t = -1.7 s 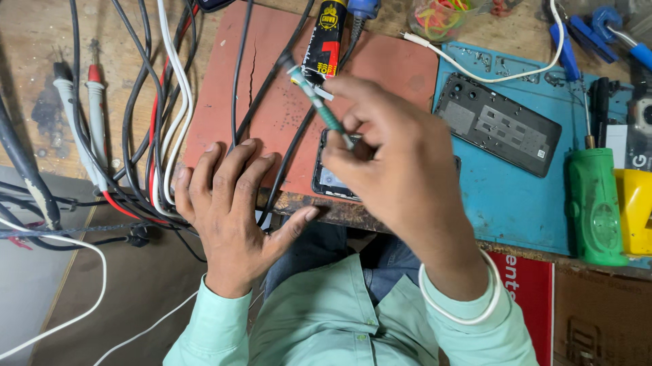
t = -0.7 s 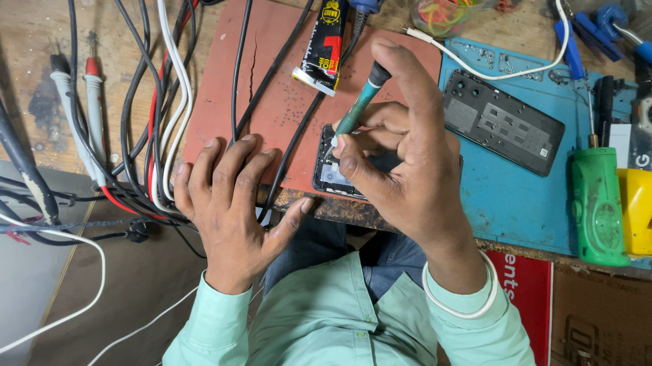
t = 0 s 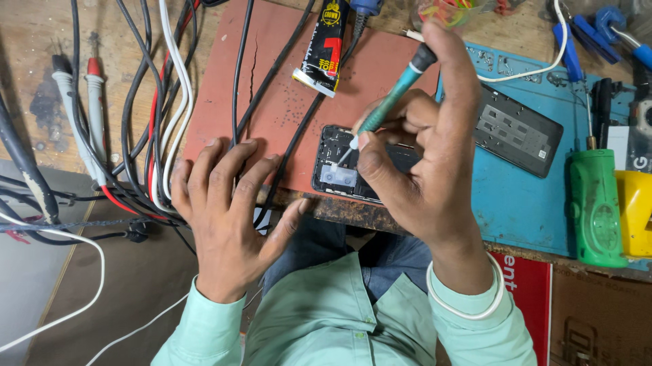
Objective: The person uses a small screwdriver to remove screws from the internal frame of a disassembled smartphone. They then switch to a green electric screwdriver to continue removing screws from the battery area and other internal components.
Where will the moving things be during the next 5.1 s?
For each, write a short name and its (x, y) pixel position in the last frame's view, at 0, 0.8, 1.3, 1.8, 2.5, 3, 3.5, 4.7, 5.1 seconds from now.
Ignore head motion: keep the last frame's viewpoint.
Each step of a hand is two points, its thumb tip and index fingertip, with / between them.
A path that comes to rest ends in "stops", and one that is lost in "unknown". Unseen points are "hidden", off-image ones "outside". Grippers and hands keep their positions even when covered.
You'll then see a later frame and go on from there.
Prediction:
small teal precision screwdriver: (385, 107) (442, 117) (430, 116) (386, 101) (390, 98) (421, 105) (385, 112) (472, 78) (607, 69)
left hand: (303, 200)/(272, 161) (311, 169)/(300, 170) (319, 177)/(309, 169) (316, 173)/(305, 159) (323, 166)/(314, 148) (331, 156)/(330, 137) (306, 148)/(312, 128) (275, 139)/(289, 120) (285, 134)/(294, 117)
right hand: (362, 137)/(449, 47) (405, 152)/(521, 74) (391, 142)/(500, 70) (364, 125)/(443, 50) (369, 126)/(449, 58) (392, 126)/(481, 66) (363, 138)/(440, 62) (448, 101)/(574, 33) (581, 83)/(608, 52)

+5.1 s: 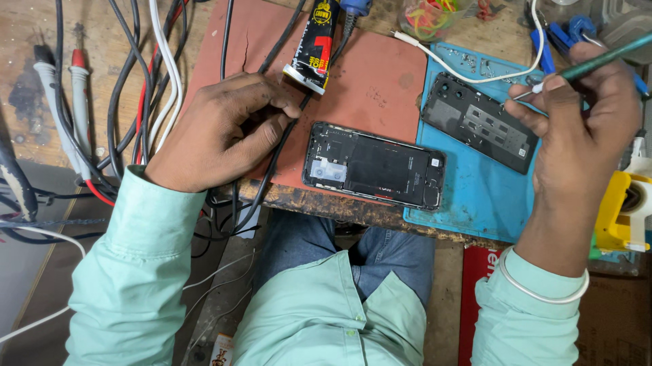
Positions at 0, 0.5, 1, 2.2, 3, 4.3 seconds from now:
small teal precision screwdriver: (581, 70) (583, 60) (513, 83) (313, 108) (330, 102) (349, 99)
left hand: (279, 126)/(287, 111) (273, 128)/(289, 108) (296, 140)/(297, 114) (274, 136)/(295, 106) (283, 144)/(298, 104) unknown
right hand: (558, 83)/(581, 55) (556, 71)/(590, 46) (482, 102)/(594, 61) (301, 122)/(328, 74) (314, 125)/(358, 62) (338, 124)/(384, 62)

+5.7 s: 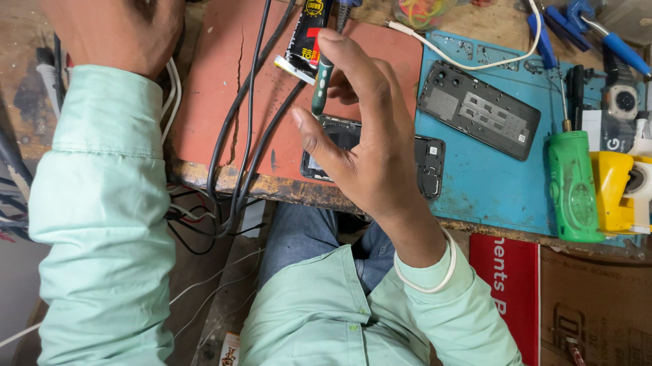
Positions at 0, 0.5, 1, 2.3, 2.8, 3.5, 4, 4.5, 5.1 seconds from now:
small teal precision screwdriver: (321, 86) (320, 83) (337, 78) (499, 104) (582, 129) (541, 176) (506, 170) (475, 165) (475, 165)
black opened smartphone: (362, 155) (362, 155) (362, 155) (362, 155) (362, 155) (362, 155) (362, 155) (372, 157) (378, 157)
right hand: (309, 110)/(341, 48) (308, 110)/(340, 41) (322, 107)/(373, 33) (461, 135)/(575, 96) (540, 147)/outside (528, 174)/(610, 190) (495, 166)/(522, 170) (557, 191)/(589, 189) (561, 193)/(608, 180)

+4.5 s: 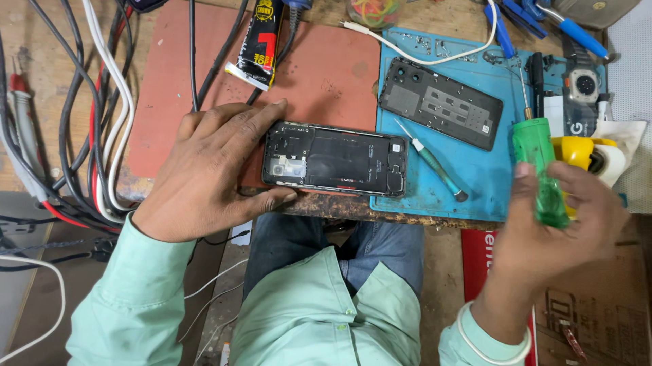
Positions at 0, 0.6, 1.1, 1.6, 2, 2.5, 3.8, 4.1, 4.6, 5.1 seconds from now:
green electric screwdriver: (538, 166) (537, 161) (553, 177) (399, 264) (434, 282) (381, 312) hidden (371, 311) (391, 312) (442, 323)
left hand: (286, 199)/(277, 103) (284, 195)/(270, 106) (268, 181)/(262, 161) (398, 256)/(421, 237) outside (341, 296)/(331, 322) (458, 247)/(461, 241) (341, 282)/(352, 248) (371, 320)/(369, 296) (457, 262)/(451, 254)
right hand: (513, 180)/(541, 177) (521, 182)/(564, 166) (540, 211)/(555, 188) (401, 288)/(409, 241) (434, 335)/(437, 315) (383, 361)/(383, 363) (357, 295)/(337, 304) (406, 294)/(363, 300) (426, 290)/(371, 246) (479, 320)/(441, 274)

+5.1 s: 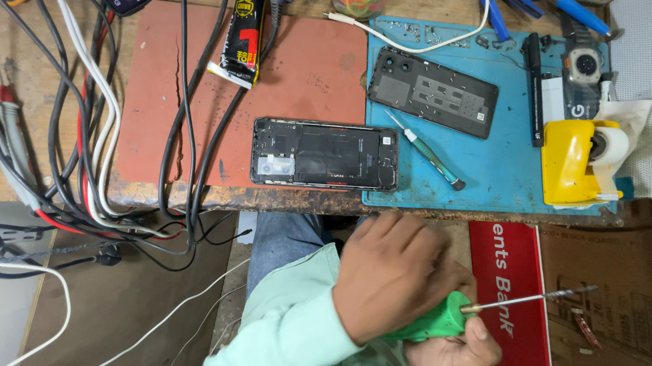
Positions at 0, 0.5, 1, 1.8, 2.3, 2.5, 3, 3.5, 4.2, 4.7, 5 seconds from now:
green electric screwdriver: (433, 319) (427, 300) (439, 279) (435, 293) (421, 304) (417, 303) (414, 300) stops
left hand: (447, 256)/(440, 248) (454, 187)/(458, 157) (344, 208)/(316, 176) (406, 239)/(351, 197) (405, 266)/(350, 204) (401, 287)/(348, 210) (402, 283)/(349, 209) (400, 283)/(349, 207) (398, 290)/(347, 209) (400, 289)/(349, 208) (398, 281)/(348, 208)
right hand: (475, 314)/(437, 267) (427, 302)/(443, 259) (430, 284)/(443, 248) (426, 294)/(433, 262) (415, 298)/(417, 265) (413, 293)/(413, 260) (413, 288)/(413, 255) (414, 289)/(413, 257) (412, 291)/(410, 261) (417, 298)/(416, 257) (413, 295)/(419, 254)

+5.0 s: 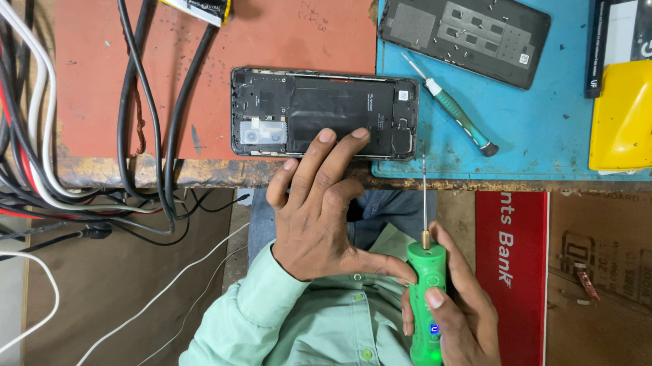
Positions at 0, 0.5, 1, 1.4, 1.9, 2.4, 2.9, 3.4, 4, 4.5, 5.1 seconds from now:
green electric screwdriver: (427, 289) (423, 288) (424, 287) (426, 284) (421, 290) (405, 272) (405, 272) (399, 284) (384, 282) (387, 283) (406, 281)
left hand: (417, 274)/(356, 186) (410, 276)/(352, 191) (412, 272)/(352, 189) (415, 267)/(357, 183) (411, 277)/(353, 191) (395, 257)/(348, 199) (390, 260)/(345, 204) (355, 208)/(304, 114) (322, 166)/(291, 84) (323, 167)/(291, 86) (321, 167)/(289, 91)
right hand: (432, 286)/(437, 231) (429, 285)/(431, 231) (429, 281)/(431, 231) (432, 279)/(434, 227) (428, 288)/(427, 231) (403, 277)/(414, 222) (402, 279)/(411, 224) (398, 290)/(407, 234) (380, 291)/(407, 234) (384, 289)/(411, 231) (404, 285)/(436, 230)

